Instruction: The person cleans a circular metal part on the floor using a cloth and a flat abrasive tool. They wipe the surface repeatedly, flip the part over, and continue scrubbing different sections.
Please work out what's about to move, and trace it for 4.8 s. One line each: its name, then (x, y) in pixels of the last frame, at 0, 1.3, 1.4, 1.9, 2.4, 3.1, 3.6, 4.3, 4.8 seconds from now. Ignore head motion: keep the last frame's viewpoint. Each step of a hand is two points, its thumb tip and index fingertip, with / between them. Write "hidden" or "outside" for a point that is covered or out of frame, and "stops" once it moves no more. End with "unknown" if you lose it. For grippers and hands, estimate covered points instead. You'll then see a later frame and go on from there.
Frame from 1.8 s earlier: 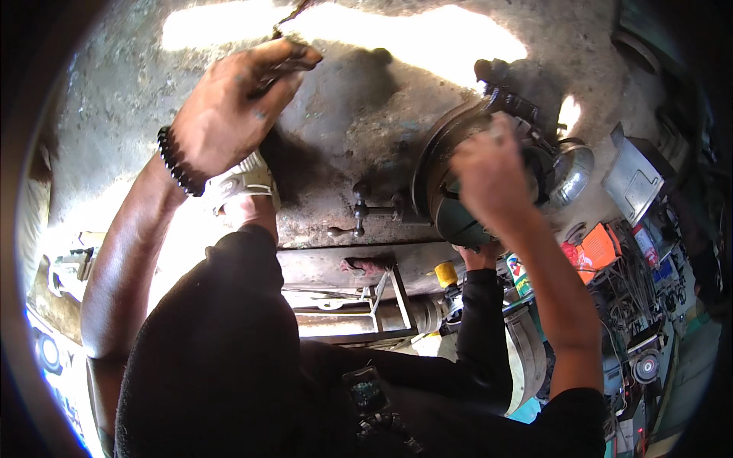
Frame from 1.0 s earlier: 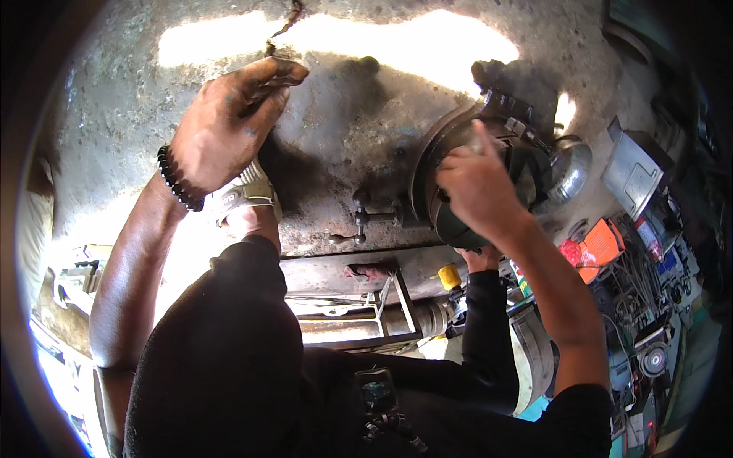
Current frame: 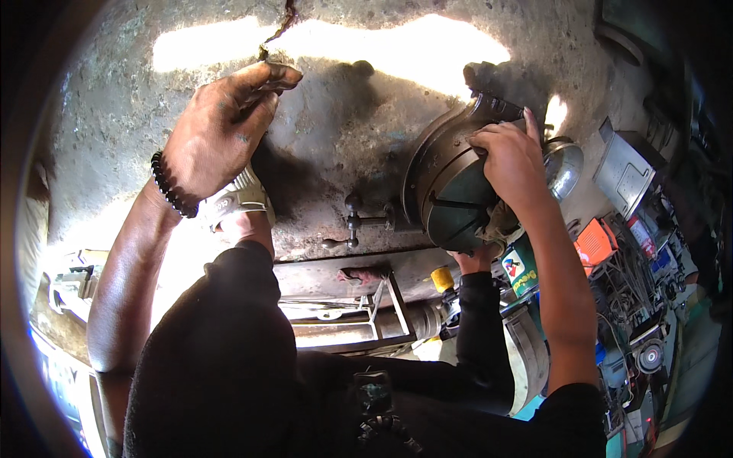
sandpaper sheet: (493, 140) (543, 161) (543, 160) (562, 185) (509, 132) (474, 143) (494, 132) (468, 146) (481, 140)
left hand: (265, 99)/(285, 80) (221, 103)/(239, 87) (227, 101)/(245, 84) (240, 93)/(258, 75) (226, 99)/(246, 77) (219, 105)/(240, 80) (226, 110)/(254, 82) (211, 110)/(245, 81) (216, 118)/(255, 82)
right hand: (486, 157)/(465, 149) (544, 171)/(548, 171) (539, 170)/(543, 169) (577, 186)/(578, 166) (512, 155)/(498, 148) (475, 169)/(461, 157) (480, 161)/(467, 150) (455, 180)/(445, 178) (485, 158)/(467, 146)

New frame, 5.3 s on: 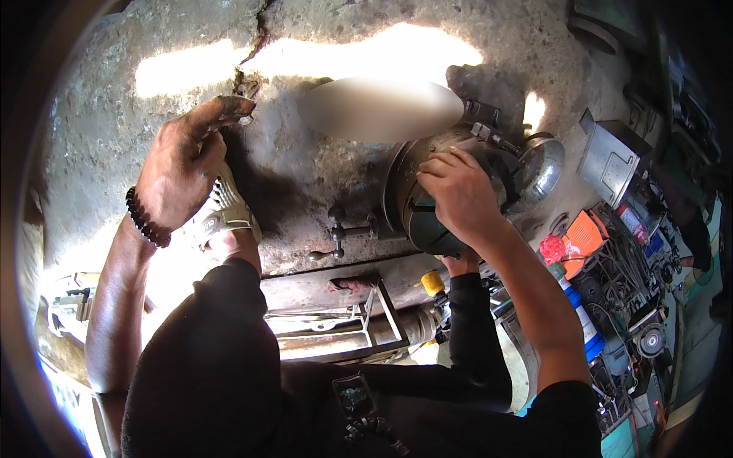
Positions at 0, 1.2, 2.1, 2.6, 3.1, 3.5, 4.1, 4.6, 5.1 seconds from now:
sandpaper sheet: (439, 160) (439, 150) (443, 150) (481, 142) (544, 192) (509, 140) (280, 116) (265, 107) (272, 98)
dirty grey cloth: (484, 215) (484, 215) (484, 215) (484, 215) (484, 215) (484, 215) (484, 215) (479, 197) (455, 135)
left hand: (208, 144)/(241, 107) (194, 144)/(227, 107) (192, 148)/(230, 109) (199, 153)/(236, 111) (216, 154)/(253, 119) (294, 144)/(302, 92) (265, 131)/(263, 122) (247, 126)/(250, 113) (249, 120)/(250, 104)
right hand: (449, 178)/(426, 166) (440, 183)/(431, 183) (450, 172)/(434, 166) (493, 160)/(477, 142) (543, 205)/(547, 175) (522, 158)/(529, 139) (472, 177)/(516, 154) (469, 205)/(493, 185) (481, 136)/(474, 133)

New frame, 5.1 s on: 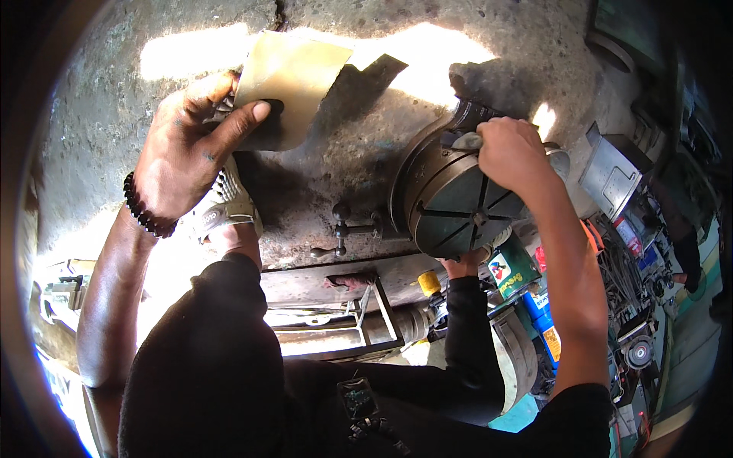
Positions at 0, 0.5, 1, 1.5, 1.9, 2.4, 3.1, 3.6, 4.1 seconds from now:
sandpaper sheet: (289, 92) (265, 79) (259, 75) (249, 57) (255, 107) (248, 92) (241, 142) (312, 86) (451, 122)
dirty grey cloth: (468, 142) (381, 235) (466, 141) (436, 158) (463, 138) (468, 147) (476, 159) (521, 189) (506, 182)
left hand: (263, 113)/(263, 96) (240, 104)/(243, 84) (234, 100)/(237, 82) (229, 80)/(235, 64) (237, 82)/(244, 70) (199, 83)/(247, 64) (222, 172)/(215, 149) (275, 105)/(280, 82) (399, 114)/(435, 110)
right hand: (493, 145)/(486, 140) (396, 242)/(396, 236) (475, 157)/(477, 151) (457, 172)/(462, 167) (476, 146)/(477, 135) unknown

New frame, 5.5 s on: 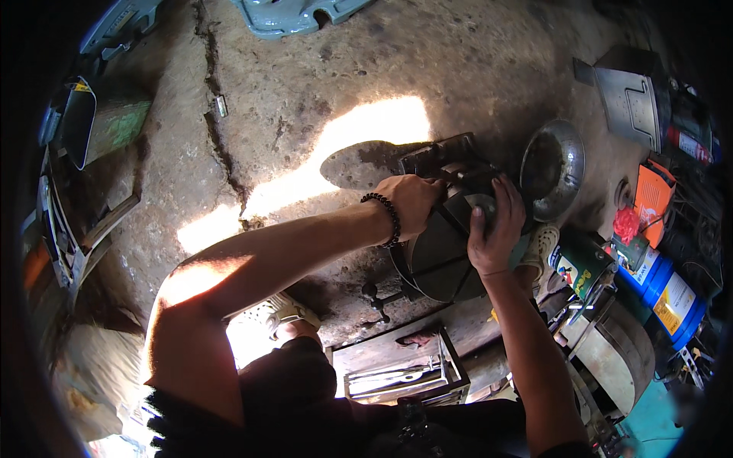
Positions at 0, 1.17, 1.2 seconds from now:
sandpaper sheet: (438, 183) (422, 203) (422, 204)
left hand: (419, 208)/(432, 189) (398, 246)/(432, 191) (404, 246)/(432, 191)

